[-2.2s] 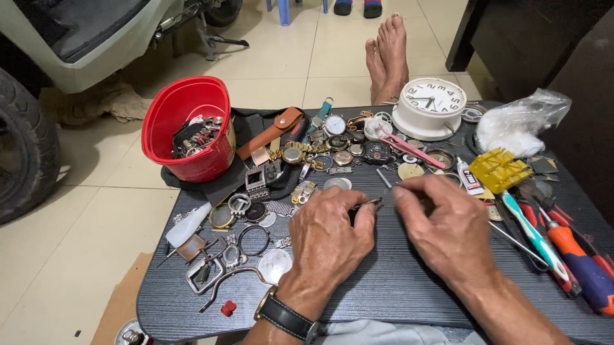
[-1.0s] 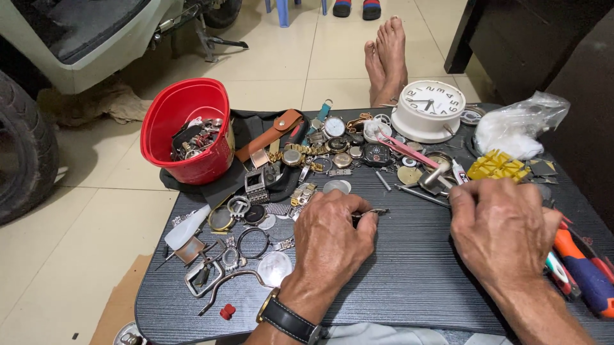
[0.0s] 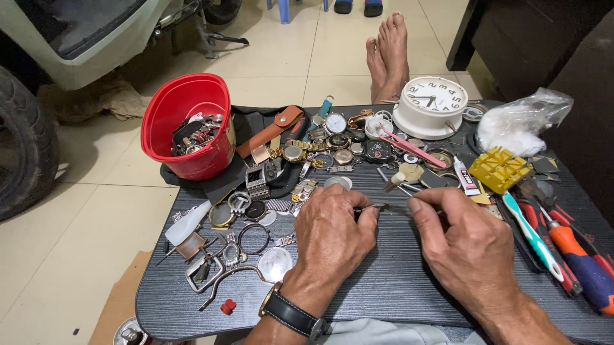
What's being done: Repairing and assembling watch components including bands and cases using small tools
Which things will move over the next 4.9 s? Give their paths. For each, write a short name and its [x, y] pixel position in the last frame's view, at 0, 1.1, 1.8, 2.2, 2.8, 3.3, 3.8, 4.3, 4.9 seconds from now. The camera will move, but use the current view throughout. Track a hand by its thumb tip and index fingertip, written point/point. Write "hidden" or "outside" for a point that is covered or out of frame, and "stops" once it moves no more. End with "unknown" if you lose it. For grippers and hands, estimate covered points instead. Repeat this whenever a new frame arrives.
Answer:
metal-band wristwatch: [370, 207] [371, 208] [370, 205] hidden hidden hidden hidden hidden [345, 192]
small metal hammer: [409, 188] [410, 186] [419, 189] [426, 205] [420, 203] [490, 241] stops
left hand: [372, 211]/[365, 212] [373, 212]/[365, 216] [371, 208]/[371, 197] [378, 211]/[371, 213] [372, 213]/[371, 216] [369, 205]/[366, 212] [381, 203]/[370, 208] [382, 208]/[378, 192] [331, 166]/[335, 154]
right hand: [418, 207]/[422, 205] [416, 206]/[420, 205] [431, 204]/[437, 203] [435, 216]/[437, 215] [419, 211]/[418, 208] [398, 224]/[391, 201] [386, 213]/[380, 205] [391, 208]/[391, 174] [361, 236]/[360, 214]

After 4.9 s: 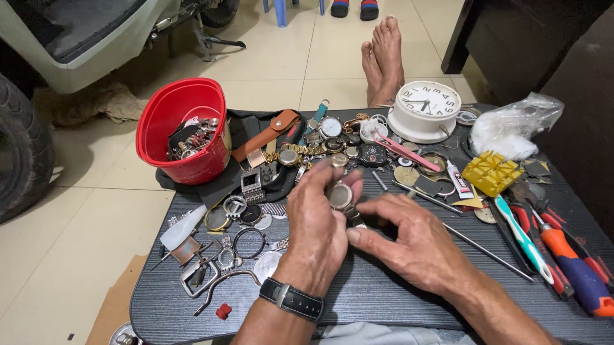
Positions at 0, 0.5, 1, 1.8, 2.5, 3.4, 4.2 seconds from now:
metal-band wristwatch: [340, 196] [338, 206] [355, 230] [372, 236] [331, 188] [315, 186] hidden
small metal hammer: [467, 241] [467, 241] [467, 241] [467, 241] [467, 241] [467, 241] [428, 212]
left hand: [325, 170]/[329, 158] [309, 176]/[310, 163] [331, 199]/[339, 181] [357, 201]/[366, 198] [340, 192]/[341, 175] [308, 183]/[312, 169] [366, 158]/[362, 138]
right hand: [355, 240]/[354, 218] [393, 223]/[382, 204] [412, 203]/[400, 194] [392, 202]/[387, 192] [381, 210]/[377, 205] [381, 212]/[379, 204] [435, 226]/[444, 226]

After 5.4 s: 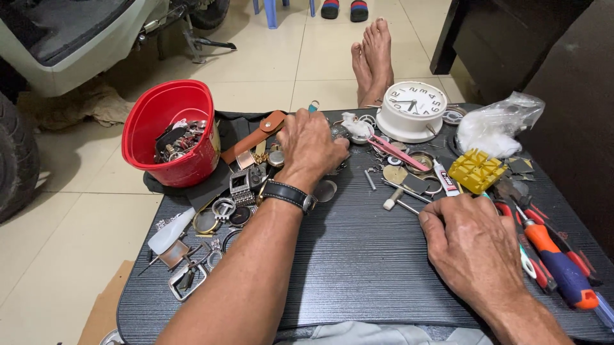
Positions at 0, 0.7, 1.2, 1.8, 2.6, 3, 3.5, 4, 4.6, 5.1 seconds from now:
small metal hammer: [413, 210] [426, 195] [464, 232] stops
pink tweezers: [399, 154] [399, 154] [399, 154] [399, 154] [399, 154] [399, 154] [392, 150] [391, 140] [398, 147] [398, 147]
left hand: [340, 144]/[323, 133] [323, 139]/[307, 127] [323, 159]/[319, 155] [322, 178]/[321, 171] [315, 187]/[321, 176] [314, 184]/[322, 174] [314, 176]/[322, 168] [355, 159]/[363, 148] [339, 184]/[356, 172] [336, 176]/[341, 159]
right hand: [424, 219]/[429, 226] [442, 211]/[451, 214] [403, 189]/[395, 179] [340, 185]/[336, 168] [345, 197]/[339, 174] [341, 197]/[355, 167] [354, 185]/[370, 160] [369, 179]/[383, 156] [366, 197]/[362, 177] [350, 177]/[363, 157]

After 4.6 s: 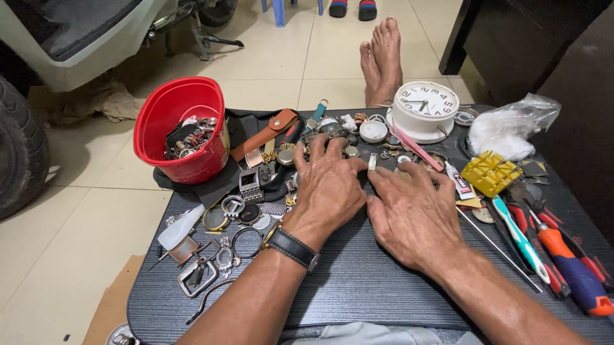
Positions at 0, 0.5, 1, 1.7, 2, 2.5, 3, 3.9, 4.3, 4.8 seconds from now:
metal watch clasp: [372, 162] [372, 162] [372, 162] [372, 162] [372, 162] [372, 162] [372, 162] [372, 162] [372, 162] [365, 195]
left hand: [347, 184]/[365, 173] [345, 176]/[350, 160] [341, 187]/[349, 171] [351, 231]/[351, 194] [357, 231]/[354, 197] [353, 234]/[353, 194] [350, 237]/[348, 191] [354, 238]/[351, 189] [369, 233]/[349, 186] [364, 237]/[349, 186]
right hand: [375, 199]/[371, 178] [358, 177]/[371, 157] [363, 217]/[376, 175] [368, 218]/[387, 175] [368, 224]/[379, 182] [361, 200]/[359, 177] [395, 205]/[402, 180] [413, 194]/[404, 185] [399, 198]/[391, 173] [410, 197]/[403, 182]

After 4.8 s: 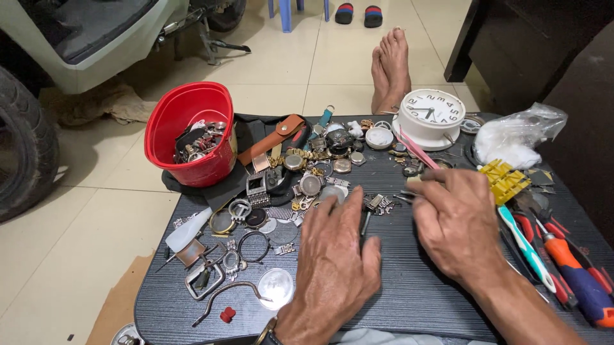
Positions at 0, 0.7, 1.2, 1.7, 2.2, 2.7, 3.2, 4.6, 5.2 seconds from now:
short metal pin punch: [366, 223] [368, 214] [369, 208] [392, 216] [439, 206] hidden hidden hidden hidden
metal watch clasp: [374, 201] [378, 203] [378, 203] [378, 203] [376, 202] [376, 198] hidden hidden [386, 206]
left hand: [371, 242]/[356, 191] [367, 218]/[359, 228] [361, 214]/[355, 219] [381, 226]/[378, 209] [380, 212]/[368, 203] [371, 203]/[366, 212] [367, 193]/[363, 203] [387, 210]/[390, 207] [386, 214]/[384, 209]
right hand: [417, 203]/[410, 188] [407, 220]/[404, 213] [399, 219]/[407, 220] [406, 219]/[408, 199] [435, 219]/[438, 205] [437, 215]/[436, 213] [419, 214]/[418, 208] [399, 223]/[391, 213] [396, 232]/[395, 222]

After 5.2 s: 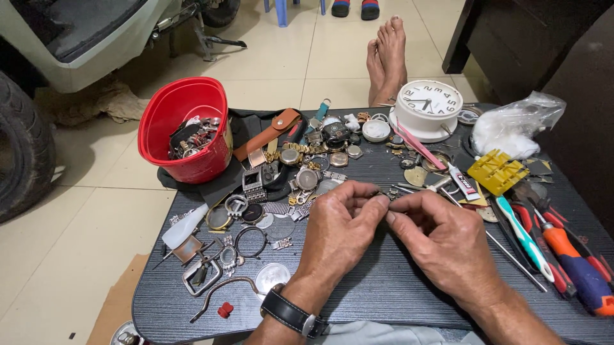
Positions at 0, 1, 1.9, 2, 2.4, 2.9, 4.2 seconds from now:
metal watch clasp: [383, 196] [372, 203] [389, 200] [389, 199] [391, 196] [394, 204] [400, 199]
left hand: [382, 204]/[380, 199] [359, 202]/[377, 189] [378, 207]/[379, 204] [379, 209]/[381, 204] [381, 212]/[384, 201] [385, 217]/[385, 208] [396, 216]/[397, 202]
right hand: [393, 222]/[392, 213] [434, 209]/[432, 201] [394, 221]/[392, 197] [392, 218]/[392, 200] [404, 213]/[398, 202] [407, 217]/[403, 204] [414, 204]/[405, 194]

